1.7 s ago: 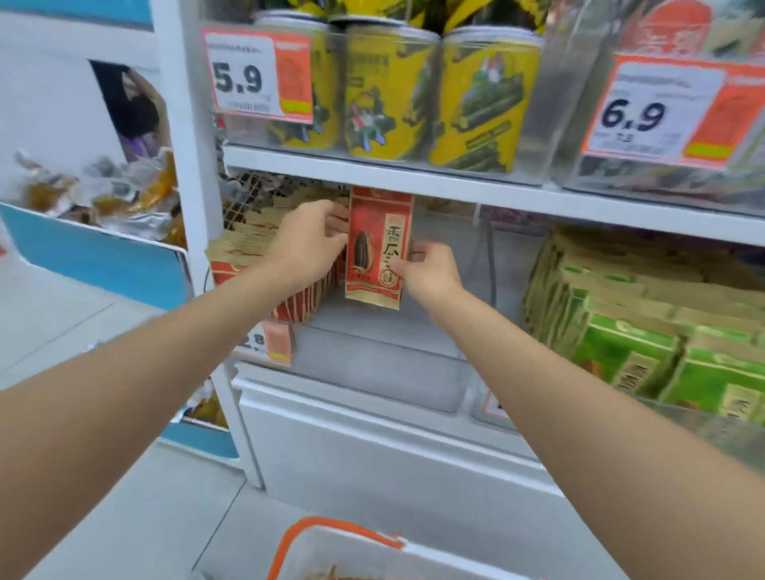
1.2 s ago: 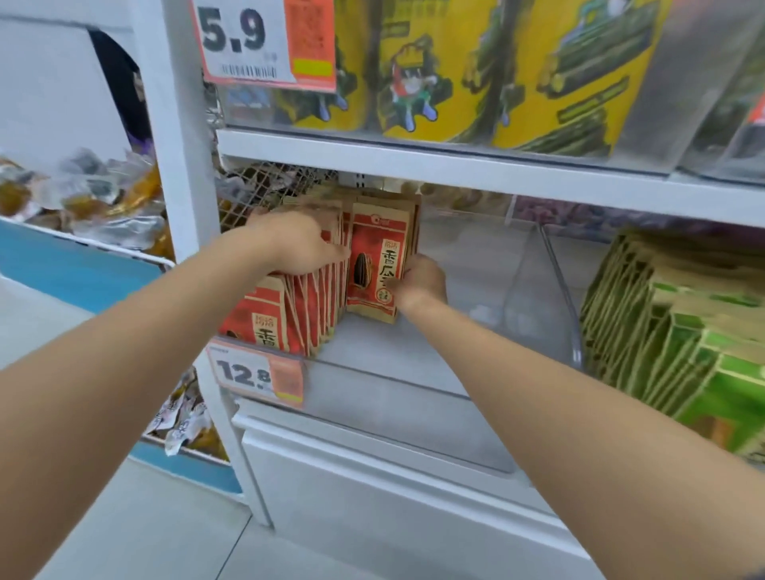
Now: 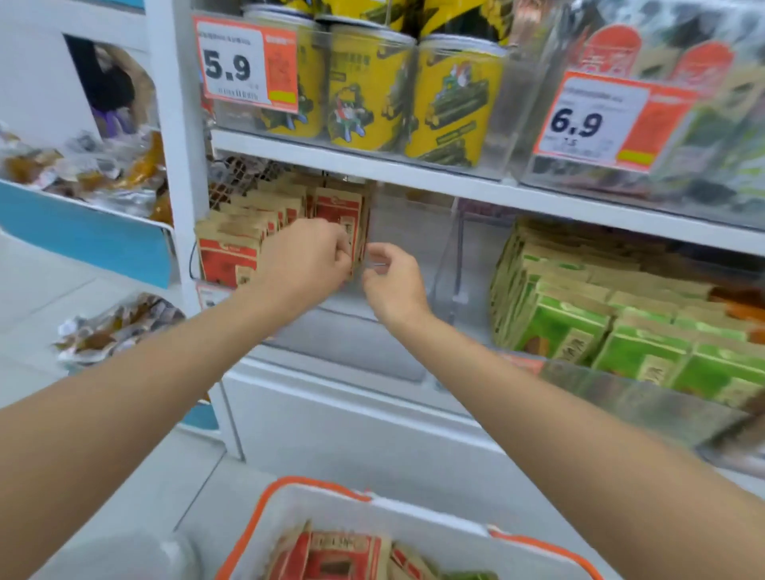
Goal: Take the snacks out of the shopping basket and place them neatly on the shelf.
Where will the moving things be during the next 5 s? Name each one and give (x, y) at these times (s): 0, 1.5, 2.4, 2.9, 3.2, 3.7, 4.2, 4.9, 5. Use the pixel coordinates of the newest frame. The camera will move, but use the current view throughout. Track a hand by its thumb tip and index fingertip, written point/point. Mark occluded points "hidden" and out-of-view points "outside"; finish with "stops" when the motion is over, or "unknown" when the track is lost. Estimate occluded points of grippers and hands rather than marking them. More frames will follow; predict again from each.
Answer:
red sunflower seed packet: (343, 557) (393, 559) (396, 510) (409, 526) (417, 516) (374, 435) (339, 286) (330, 245) (327, 247)
left hand: (338, 246)/(348, 254) (378, 547)/(357, 523) (392, 508)/(400, 523) (409, 484)/(414, 506) (410, 469)/(420, 489) (371, 399)/(381, 405) (256, 224)/(259, 220) (257, 229)/(254, 230) (256, 228)/(255, 231)
right hand: (371, 272)/(361, 250) (418, 562)/(409, 537) (461, 464)/(445, 467) (445, 476)/(425, 521) (440, 477)/(435, 528) (396, 423)/(386, 446) (363, 289)/(360, 297) (337, 266)/(344, 260) (337, 268)/(343, 263)

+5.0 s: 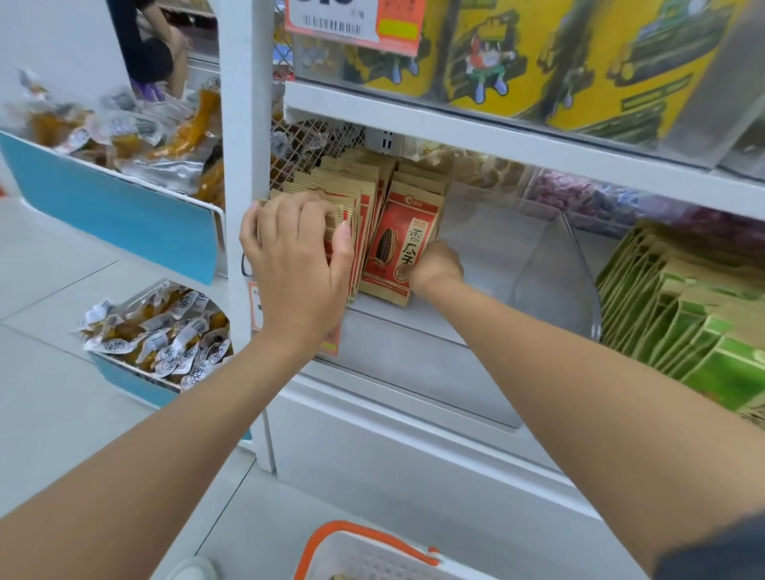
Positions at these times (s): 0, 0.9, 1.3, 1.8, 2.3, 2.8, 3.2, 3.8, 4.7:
red sunflower seed packet: outside outside outside outside outside outside outside (495, 443) (410, 255)
left hand: (332, 218)/(326, 221) (332, 221)/(326, 220) (345, 225)/(332, 211) (405, 552)/(410, 549) outside outside (420, 566)/(420, 570) (489, 430)/(475, 409) (342, 266)/(335, 219)
right hand: (404, 270)/(410, 265) (416, 262)/(422, 255) (422, 277)/(434, 277) (499, 545)/(498, 538) outside outside outside (506, 508)/(507, 480) (407, 282)/(418, 270)

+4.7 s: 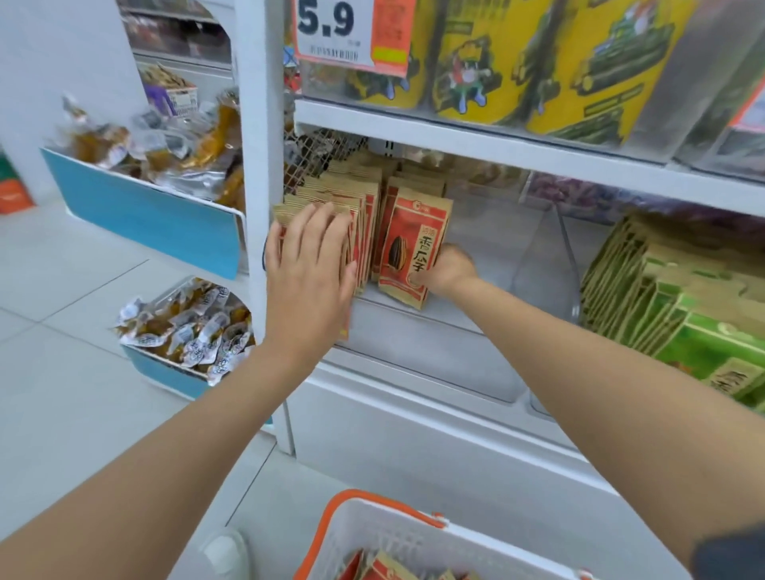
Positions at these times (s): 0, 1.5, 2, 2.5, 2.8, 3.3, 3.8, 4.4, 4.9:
red sunflower seed packet: (412, 249) (392, 295) (392, 295) (392, 295) (392, 295) (392, 295) (392, 295) hidden hidden
red sunflower seed packet: outside outside outside outside outside outside (532, 568) (499, 290) (394, 288)
left hand: (349, 260)/(342, 218) (373, 284)/(369, 238) (432, 510)/(428, 530) outside outside outside (514, 538)/(500, 520) (431, 273)/(449, 271) (342, 266)/(329, 217)
right hand: (410, 274)/(420, 263) (433, 272)/(442, 269) (538, 578)/(529, 573) outside outside outside outside/(507, 571) (491, 306)/(484, 307) (385, 310)/(395, 308)

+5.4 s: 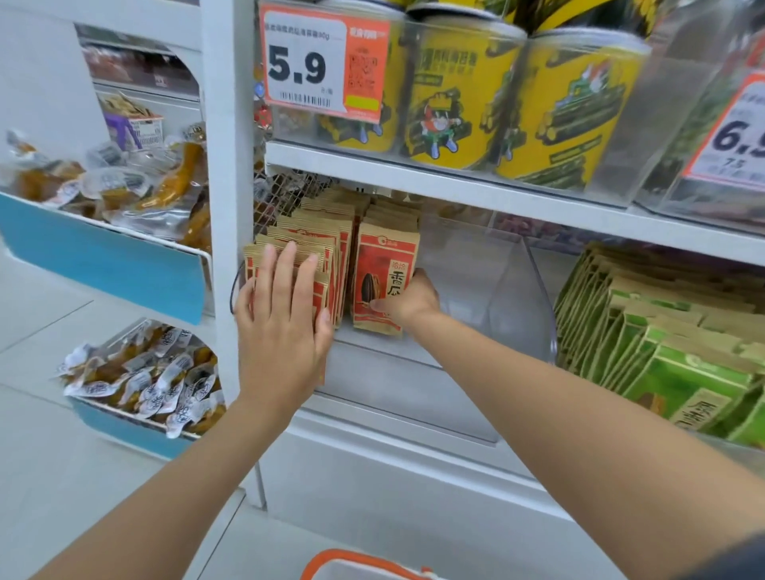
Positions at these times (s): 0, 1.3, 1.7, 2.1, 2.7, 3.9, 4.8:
red sunflower seed packet: outside outside outside outside outside (374, 293) (359, 300)
left hand: (319, 305)/(303, 257) (433, 446)/(431, 427) outside outside (510, 515)/(509, 499) (316, 334)/(302, 319) (441, 430)/(460, 447)
right hand: (367, 303)/(402, 280) (487, 466)/(479, 451) outside outside (535, 554)/(540, 527) (376, 310)/(391, 313) (485, 415)/(488, 419)

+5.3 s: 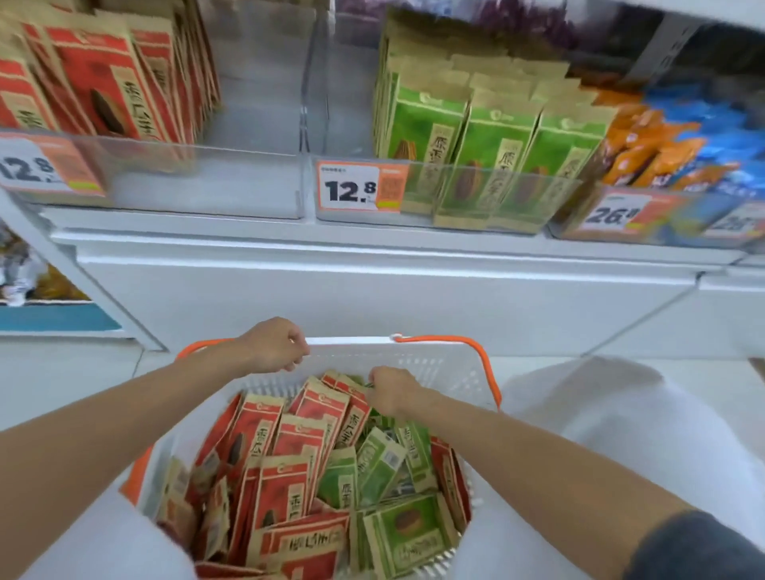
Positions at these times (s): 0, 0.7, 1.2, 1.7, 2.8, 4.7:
red sunflower seed packet: (350, 413) (352, 369) (274, 251) (99, 0) (134, 108) (119, 122)
left hand: (307, 347)/(303, 358) (307, 320)/(310, 302) (253, 208)/(269, 210) outside (50, 98)/(14, 42) (275, 458)/(274, 458)
right hand: (364, 393)/(370, 394) (359, 327)/(358, 337) (285, 260)/(288, 243) (124, 29)/(124, 4) (152, 147)/(170, 131) (378, 400)/(368, 398)

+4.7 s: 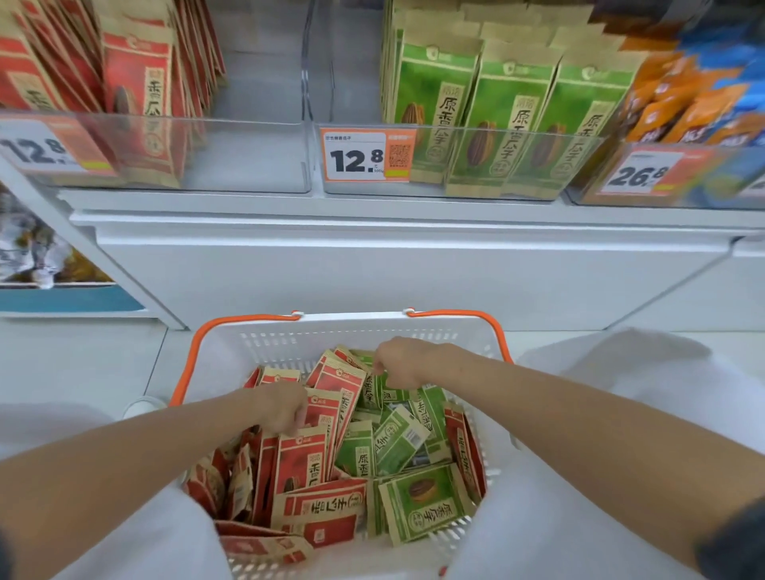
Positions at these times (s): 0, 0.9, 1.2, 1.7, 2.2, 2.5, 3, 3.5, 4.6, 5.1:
red sunflower seed packet: hidden (227, 133) outside (127, 89) (135, 86) (131, 90) (107, 86) stops
red sunflower seed packet: hidden hidden hidden hidden hidden hidden hidden hidden (358, 388) (381, 361)
left hand: (294, 429)/(293, 429) (169, 64)/(167, 49) outside (37, 88)/outside (41, 83)/outside (49, 87)/outside (32, 92)/outside (275, 293)/(278, 306) (296, 349)/(298, 357) (304, 324)/(305, 301)
right hand: (392, 373)/(382, 372) (272, 144)/(266, 132) outside (155, 117)/(167, 108) (154, 120)/(190, 79) (164, 128)/(159, 123) (183, 84)/(178, 88) (339, 309)/(326, 306) (360, 386)/(354, 380) (366, 317)/(368, 331)

